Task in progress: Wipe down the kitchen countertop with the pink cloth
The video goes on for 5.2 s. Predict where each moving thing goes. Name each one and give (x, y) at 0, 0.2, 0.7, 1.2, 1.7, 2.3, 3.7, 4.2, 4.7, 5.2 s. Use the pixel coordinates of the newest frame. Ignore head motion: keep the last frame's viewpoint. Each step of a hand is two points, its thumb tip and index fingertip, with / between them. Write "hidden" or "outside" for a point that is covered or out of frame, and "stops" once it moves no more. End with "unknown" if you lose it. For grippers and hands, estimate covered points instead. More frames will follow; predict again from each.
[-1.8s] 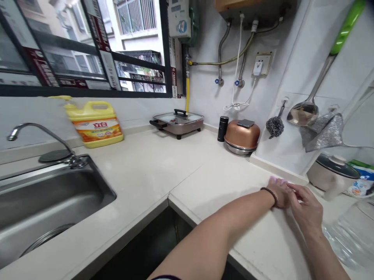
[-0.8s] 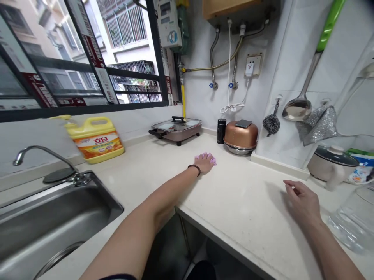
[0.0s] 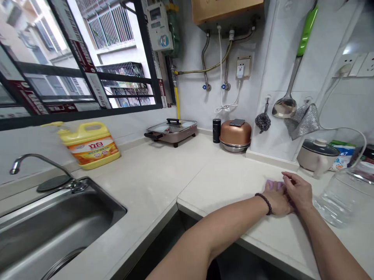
pink cloth: (276, 189) (258, 188) (197, 173) (265, 214) (274, 179) (271, 174) (265, 183) (254, 166) (217, 170) (284, 229)
left hand: (299, 208)/(293, 190) (271, 197)/(269, 184) (205, 178)/(204, 169) (275, 233)/(279, 213) (290, 194)/(289, 183) (285, 186)/(284, 175) (277, 189)/(275, 177) (264, 170)/(263, 164) (225, 174)/(225, 166) (305, 258)/(307, 232)

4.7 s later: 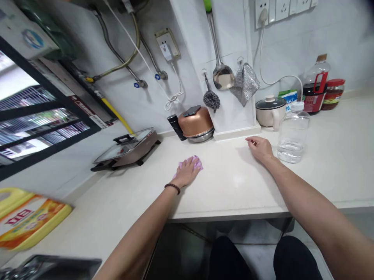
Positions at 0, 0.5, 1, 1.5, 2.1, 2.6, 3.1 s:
pink cloth: (191, 166) (258, 188) (232, 152) (176, 168) (184, 188) (238, 176) (210, 155)
left hand: (200, 166)/(198, 159) (276, 202)/(276, 181) (242, 154)/(239, 146) (186, 166)/(183, 161) (198, 190)/(194, 176) (255, 182)/(251, 166) (222, 153)/(218, 147)

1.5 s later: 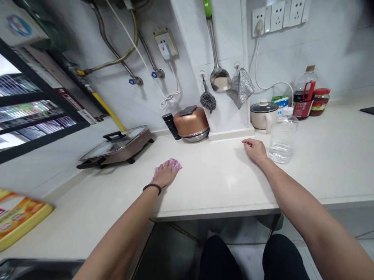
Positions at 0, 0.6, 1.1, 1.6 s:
pink cloth: (169, 168) (177, 188) (231, 176) (204, 155)
left hand: (179, 166)/(176, 161) (191, 190)/(188, 176) (247, 181)/(244, 166) (216, 154)/(213, 148)

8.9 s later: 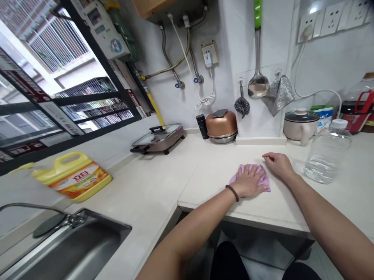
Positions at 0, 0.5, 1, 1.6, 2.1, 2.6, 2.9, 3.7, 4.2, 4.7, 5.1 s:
pink cloth: (251, 177) (256, 180) (267, 190) (268, 171) (336, 209) outside outside (352, 206) (255, 202) (283, 209) (264, 198)
left hand: (271, 188)/(264, 171) (231, 149)/(234, 143) (233, 151)/(236, 151) (240, 152)/(243, 154) (238, 153)/(241, 155) (239, 152)/(242, 153) (240, 151)/(243, 153) (240, 152)/(241, 149) (240, 151)/(241, 148) (240, 152)/(240, 148) (238, 149)/(237, 146)
right hand: (266, 158)/(262, 158) (254, 164)/(253, 155) (263, 184)/(258, 175) (263, 171)/(265, 159) (334, 206)/(313, 192) outside outside (345, 203)/(335, 187) (251, 206)/(244, 189) (279, 211)/(270, 193) (262, 198)/(257, 182)

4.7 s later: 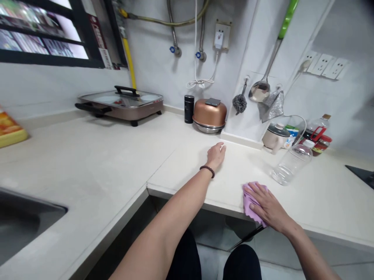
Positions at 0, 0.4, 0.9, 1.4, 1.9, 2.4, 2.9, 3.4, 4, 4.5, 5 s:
pink cloth: (255, 202) (240, 192) (230, 166) (231, 170) (231, 170) (235, 170) stops
clear plastic water bottle: (292, 163) (292, 163) (292, 163) (292, 163) (292, 163) (292, 163) (292, 163) (290, 161) (312, 173) (336, 182) (370, 195)
left hand: (224, 147)/(224, 143) (223, 144)/(222, 140) (224, 144)/(223, 141) (224, 145)/(223, 142) (225, 145)/(224, 143) (228, 147)/(230, 147) (228, 147)/(229, 147) (228, 148)/(229, 149) (227, 148)/(229, 149) (227, 148)/(229, 148) (224, 144)/(226, 143)
right hand: (248, 204)/(242, 188) (235, 192)/(233, 177) (227, 165)/(228, 156) (227, 169)/(228, 159) (228, 169)/(228, 159) (234, 164)/(236, 154) (297, 170)/(314, 164) (288, 170)/(294, 153) (313, 181)/(318, 166) unknown

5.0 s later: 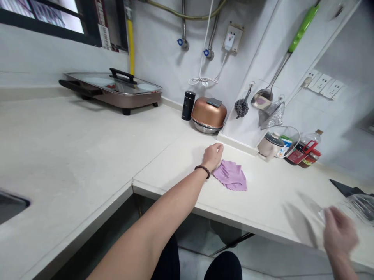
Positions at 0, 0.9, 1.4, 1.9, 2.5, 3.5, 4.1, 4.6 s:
pink cloth: (231, 175) (287, 187) (251, 187) (282, 189) (278, 162) (264, 170) (256, 159) (251, 179)
left hand: (221, 147)/(223, 146) (221, 147)/(223, 148) (222, 150)/(223, 151) (235, 161)/(236, 162) (237, 166)/(239, 167) (237, 162)/(240, 163) (234, 159)/(236, 160) (233, 157)/(235, 160)
right hand: (312, 201)/(316, 197) (286, 186)/(285, 181) (250, 189)/(247, 179) (281, 190)/(279, 183) (273, 161)/(274, 158) (264, 171)/(264, 166) (255, 159)/(256, 155) (250, 181)/(248, 172)

